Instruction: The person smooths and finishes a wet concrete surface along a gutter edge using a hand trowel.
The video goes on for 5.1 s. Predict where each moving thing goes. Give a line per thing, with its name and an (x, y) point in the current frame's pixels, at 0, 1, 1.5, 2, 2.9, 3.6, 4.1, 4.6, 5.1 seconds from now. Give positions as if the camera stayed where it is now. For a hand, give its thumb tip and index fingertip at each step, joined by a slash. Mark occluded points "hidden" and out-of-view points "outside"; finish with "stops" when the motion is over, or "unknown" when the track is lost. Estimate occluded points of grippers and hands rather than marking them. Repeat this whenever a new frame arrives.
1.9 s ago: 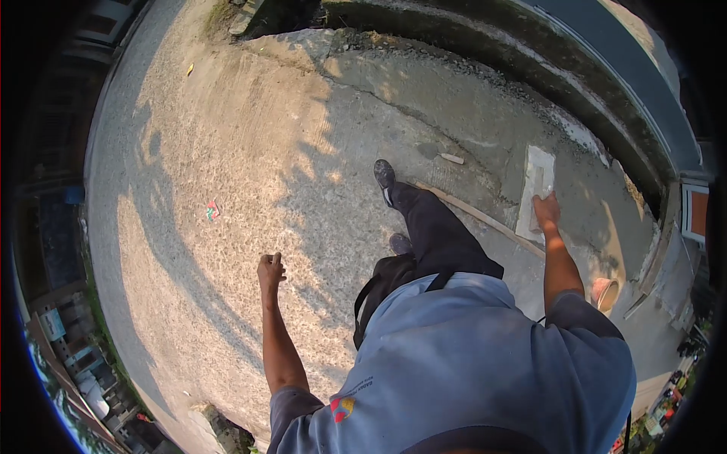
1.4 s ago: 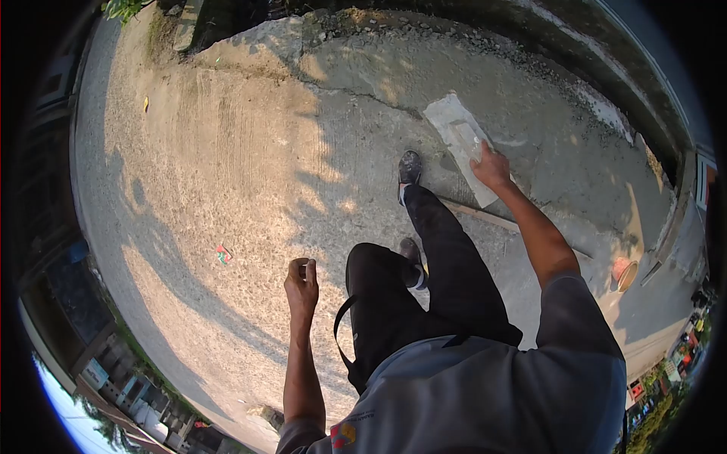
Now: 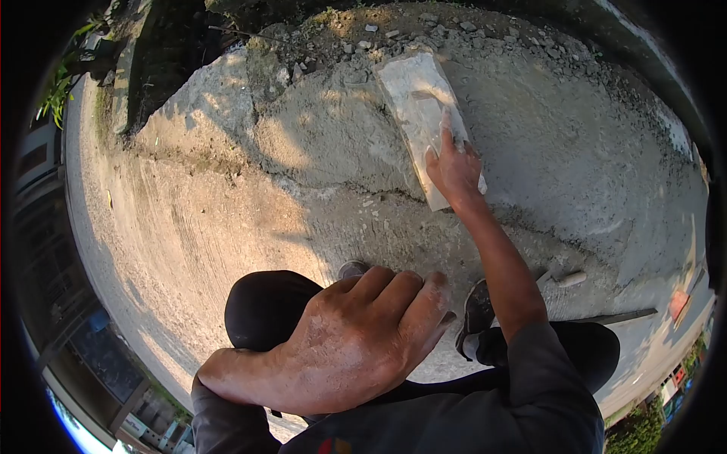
rectangular white concrete float: (432, 128) (367, 110) (373, 109) (317, 129) (404, 108) (443, 100) (459, 108) (492, 116) (336, 132)
left hand: (436, 328)/(436, 277) (301, 293)/(284, 245) (335, 308)/(322, 262) (332, 298)/(320, 251) (367, 267)/(360, 230) (387, 262)/(384, 221) (383, 251)/(378, 210) (366, 274)/(366, 226) (349, 268)/(346, 216)
right hand: (431, 153)/(447, 112) (362, 118)/(366, 81) (376, 124)/(382, 83) (317, 148)/(308, 111) (406, 128)/(413, 92) (442, 120)/(454, 85) (455, 120)/(471, 88) (490, 126)/(513, 101) (335, 148)/(323, 111)

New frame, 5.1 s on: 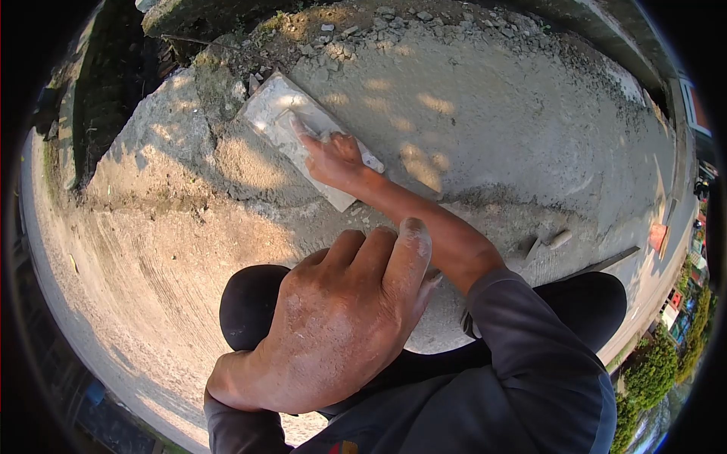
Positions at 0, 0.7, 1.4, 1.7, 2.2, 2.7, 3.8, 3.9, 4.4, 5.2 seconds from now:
rectangular white concrete float: (312, 141) (408, 101) (512, 128) (431, 135) (443, 233) (515, 136) (509, 97) (508, 112) (539, 104) (534, 93)
left hand: (411, 288)/(406, 229) (429, 279)/(423, 220) (413, 221)/(398, 183) (306, 151)/(281, 135) (366, 128)/(341, 109) (404, 150)/(393, 123) (490, 146)/(480, 122) (486, 155)/(477, 129) (466, 138)/(446, 123) (447, 129)/(429, 115)
right hand: (314, 158)/(295, 119) (411, 120)/(415, 85) (530, 146)/(523, 112) (450, 153)/(437, 123) (452, 235)/(427, 235) (513, 152)/(523, 123) (508, 103)/(512, 76) (508, 124)/(508, 94) (538, 109)/(547, 90) (536, 91)/(542, 71)

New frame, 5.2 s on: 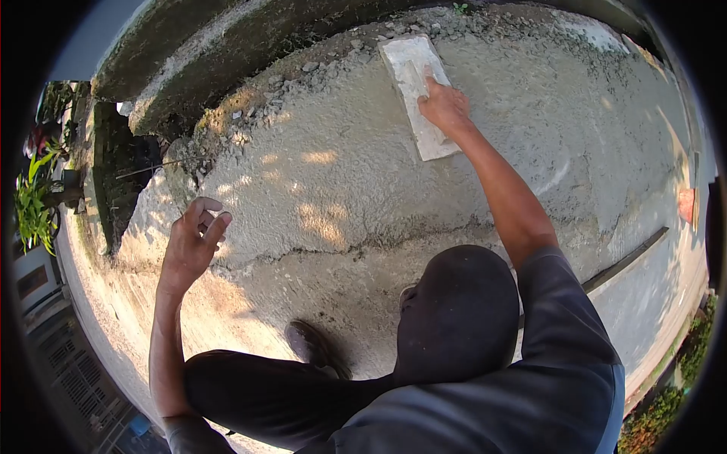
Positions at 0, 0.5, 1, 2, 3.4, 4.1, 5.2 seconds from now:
rectangular white concrete float: (423, 96) (399, 106) (351, 129) (470, 116) (494, 90) (512, 93) (296, 196)
left hand: (224, 217)/(217, 209) (223, 227)/(213, 218) (212, 233)/(203, 220) (241, 229)/(234, 220) (235, 220)/(228, 211) (236, 220)/(230, 211) (201, 268)/(193, 251)
right hand: (421, 92)/(425, 65) (402, 109)/(406, 78) (351, 132)/(346, 98) (467, 119)/(475, 91) (496, 90)/(503, 67) (513, 93)/(519, 75) (299, 202)/(274, 177)

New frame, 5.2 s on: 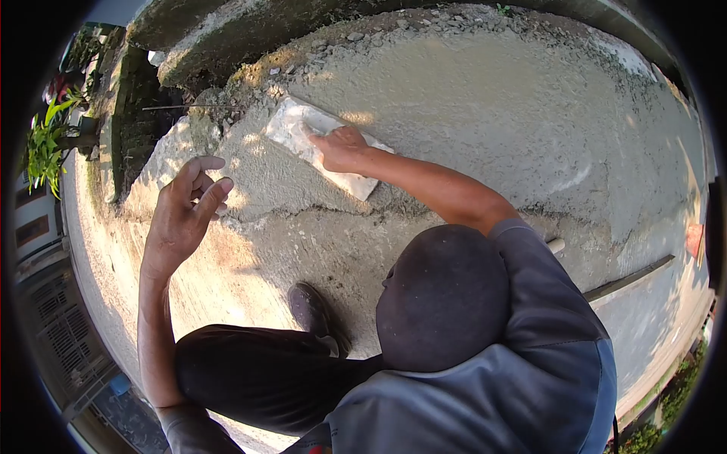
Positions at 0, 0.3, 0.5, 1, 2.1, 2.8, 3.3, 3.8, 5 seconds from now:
rectangular white concrete float: (328, 148) (409, 150) (520, 128) (569, 162) (589, 182) (563, 174) (565, 164) (551, 175) (550, 196)
small wooden-handled trowel: (553, 246) (553, 246) (553, 246) (553, 246) (553, 246) (553, 246) (542, 260) (516, 243) (280, 303)
left hand: (226, 181)/(220, 166) (234, 176)/(228, 162) (265, 153)/(257, 141) (303, 139)/(296, 132) (274, 146)/(267, 136) (362, 171)/(357, 160) (533, 267)/(532, 251) (480, 245)/(488, 234) (225, 287)/(217, 290)
right hand: (331, 153)/(309, 127) (417, 169)/(407, 133) (519, 133)/(534, 109) (569, 164)/(587, 151) (591, 184)/(605, 179) (562, 179)/(579, 163) (566, 160)/(584, 156) (556, 176)/(572, 160) (548, 203)/(570, 191)

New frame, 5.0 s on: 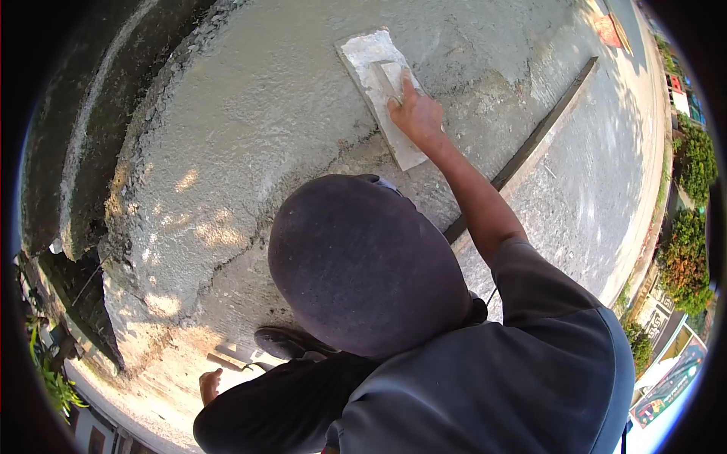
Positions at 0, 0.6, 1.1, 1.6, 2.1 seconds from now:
rectangular white concrete float: (390, 96) (438, 112) (428, 97) (468, 76) (429, 45)
left hand: (220, 370)/(218, 377) (157, 306)/(149, 305) (149, 281)/(139, 278) (161, 296)/(155, 295) (165, 297)/(160, 298)
right hand: (392, 105)/(410, 74) (432, 118)/(456, 95) (431, 97)/(457, 79) (466, 75)/(491, 65) (429, 39)/(450, 28)

